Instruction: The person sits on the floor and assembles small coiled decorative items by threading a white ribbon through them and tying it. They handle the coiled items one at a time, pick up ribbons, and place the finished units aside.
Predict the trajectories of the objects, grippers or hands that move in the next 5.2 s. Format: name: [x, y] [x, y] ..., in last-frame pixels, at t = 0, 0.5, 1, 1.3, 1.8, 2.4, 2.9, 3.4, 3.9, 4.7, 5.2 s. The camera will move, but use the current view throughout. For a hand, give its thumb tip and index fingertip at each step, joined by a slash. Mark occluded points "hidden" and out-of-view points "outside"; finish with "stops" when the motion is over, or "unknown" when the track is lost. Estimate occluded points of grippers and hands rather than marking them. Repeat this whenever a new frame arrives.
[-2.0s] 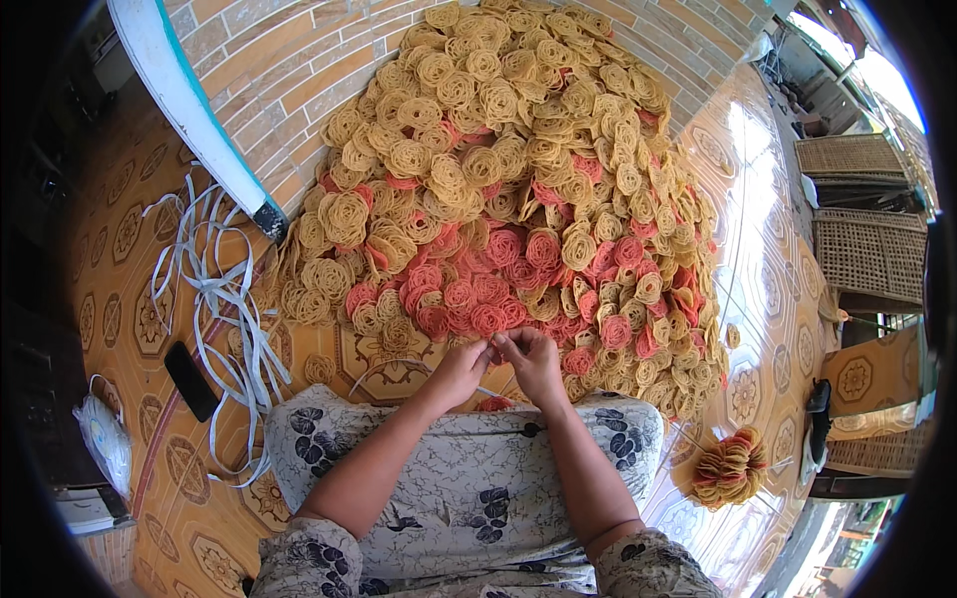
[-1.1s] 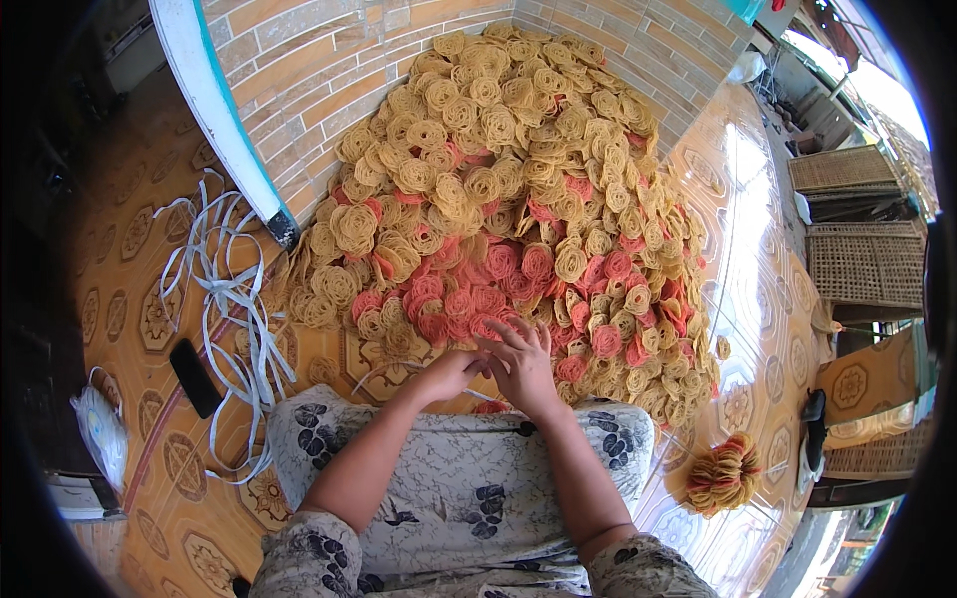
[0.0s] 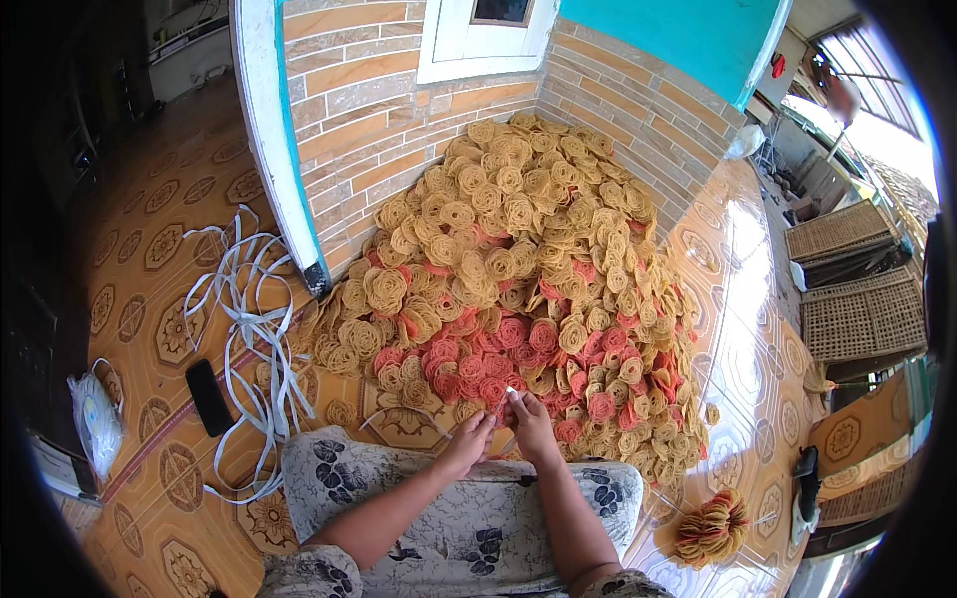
white ribbon: [508, 398] [503, 387] [473, 384] [502, 410] [506, 404] [499, 397] [502, 400] [504, 394] [509, 402] [503, 390] [509, 394]
yellow coiled cracker: hidden hidden hidden hidden [569, 330] [569, 330] [569, 330] [569, 330] [533, 367] [491, 395] [499, 400]
yellow coiled cracker: hidden hidden hidden hidden hidden hidden hidden hidden [563, 329] [563, 328] [523, 368]
left hand: [491, 415]/[493, 425] [487, 408]/[493, 418] [472, 395]/[484, 398] [497, 416]/[497, 420] [492, 413]/[495, 429] [488, 406]/[495, 425] [494, 411]/[497, 426] stops
right hand: [510, 392]/[507, 402] [525, 395]/[515, 398] [474, 431]/[478, 434] [525, 387]/[527, 390] [513, 379]/[515, 391] [508, 370]/[517, 381] [518, 370]/[525, 380] [545, 368]/[550, 345] [545, 371]/[537, 366] [560, 343]/[564, 334] [538, 366]/[539, 369]

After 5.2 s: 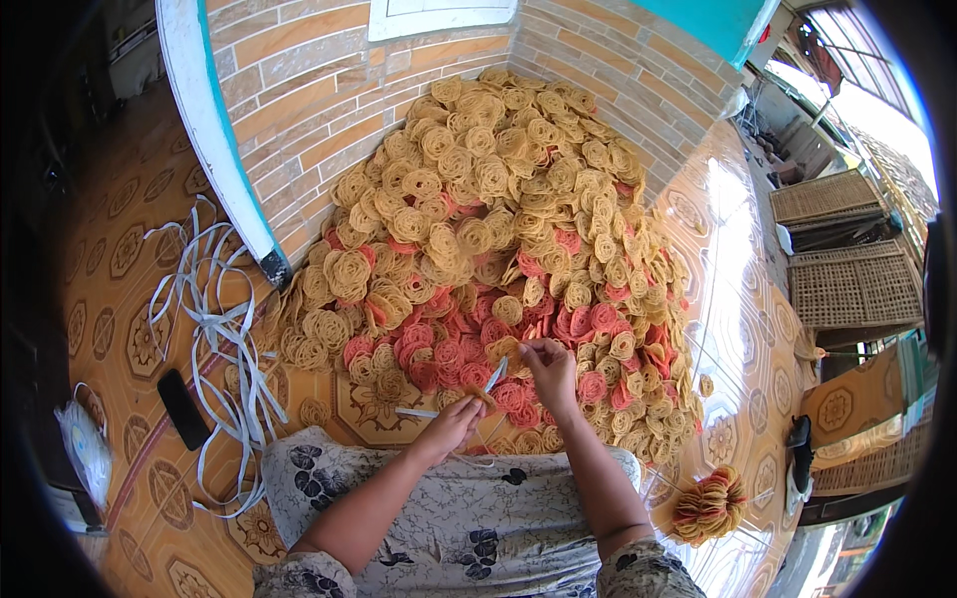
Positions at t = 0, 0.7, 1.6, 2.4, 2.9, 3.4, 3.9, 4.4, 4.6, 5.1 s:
white ribbon: [492, 380] [479, 365] [480, 365] [478, 360] [487, 362] [491, 369] [492, 370] [491, 370] [490, 369] [495, 435]
yellow coiled cracker: [480, 395] [466, 382] [467, 381] [464, 377] [471, 381] [477, 387] [477, 391] [478, 391] [472, 387] [480, 395]
yellow coiled cracker: [505, 351] [472, 379] hidden hidden hidden hidden hidden hidden hidden hidden
yellow coiled cracker: [507, 309] [497, 326] [472, 376] hidden hidden hidden hidden hidden hidden hidden
yellow coiled cracker: hidden hidden [521, 313] [469, 372] hidden hidden hidden hidden hidden hidden
yellow coiled cracker: hidden hidden [519, 291] [520, 291] [501, 334] [496, 340] [499, 341] [496, 346] [493, 347] [505, 365]
left hand: [478, 400]/[480, 417] [467, 389]/[471, 406] [466, 389]/[470, 406] [463, 386]/[467, 403] [471, 388]/[474, 406] [474, 393]/[477, 411] [474, 393]/[475, 411] [472, 393]/[474, 410] [472, 393]/[475, 409] [477, 402]/[481, 415]
right hand: [522, 347]/[523, 349] [505, 328]/[511, 318] [536, 308]/[542, 301] [518, 318]/[510, 307] [513, 340]/[517, 335] [511, 345]/[512, 341] [511, 348]/[514, 345] [513, 351]/[513, 347] [510, 356]/[512, 353] [516, 380]/[512, 361]

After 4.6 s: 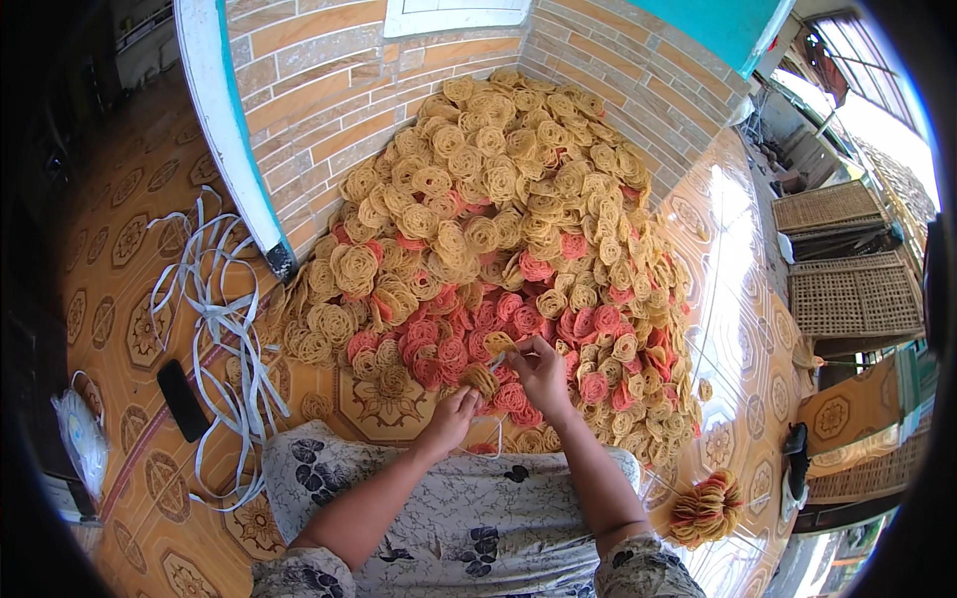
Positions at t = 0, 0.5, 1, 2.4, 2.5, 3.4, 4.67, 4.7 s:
white ribbon: [493, 368] [497, 434] [497, 447] [487, 446] [487, 446] [492, 443] [483, 420] [484, 420]
yellow coiled cracker: [498, 345] [509, 364] [511, 357] [493, 369] [494, 371] hidden hidden hidden
yellow coiled cracker: [552, 303] [552, 303] [552, 303] [552, 303] [547, 312] [498, 372] hidden hidden
left hand: [476, 390]/[478, 407] [480, 400]/[483, 413] [483, 399]/[485, 416] [475, 395]/[476, 411] [475, 396]/[478, 412] [479, 397]/[480, 410] [456, 388]/[456, 401] [458, 388]/[458, 401]
right hand: [514, 355]/[517, 352] [520, 379]/[516, 360] [519, 365]/[523, 362] [558, 314]/[557, 303] [555, 308]/[557, 299] [555, 313]/[564, 304] [491, 354]/[512, 330] [494, 354]/[513, 334]

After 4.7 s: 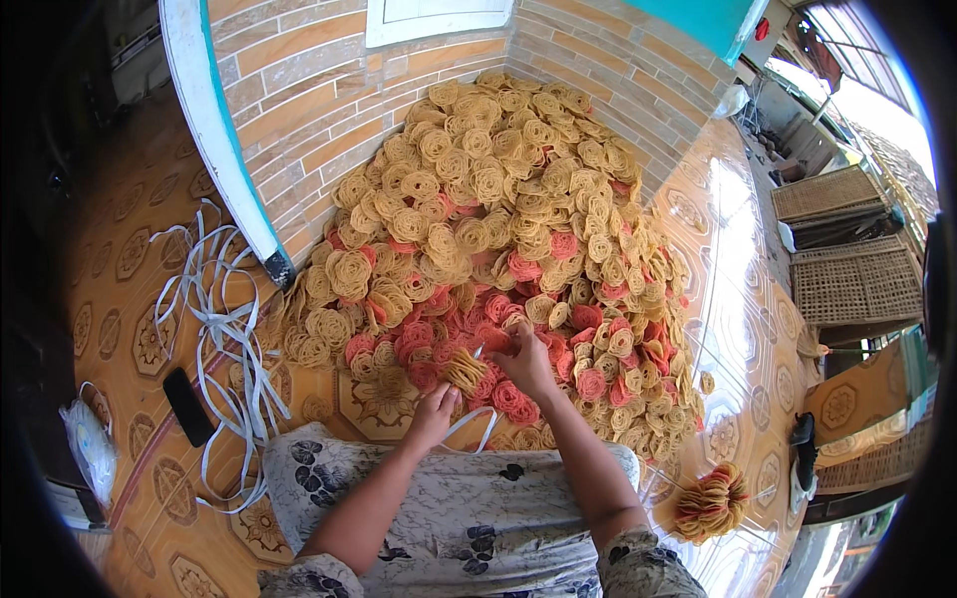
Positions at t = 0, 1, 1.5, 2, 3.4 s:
yellow coiled cracker: [459, 377] [481, 386] [482, 385] [496, 384] hidden
red coiled cracker: [493, 339] [497, 372] [497, 370] [513, 368] hidden
red coiled cracker: hidden [521, 344] [518, 368] [522, 365] hidden
left hand: [455, 387]/[455, 400] [472, 396]/[472, 410] [473, 396]/[473, 409] [473, 407]/[472, 411] [429, 422]/[416, 402]
right hand: [489, 353]/[508, 332] [534, 352]/[534, 346] [524, 359]/[527, 356] [534, 358]/[535, 355] [615, 374]/[617, 377]

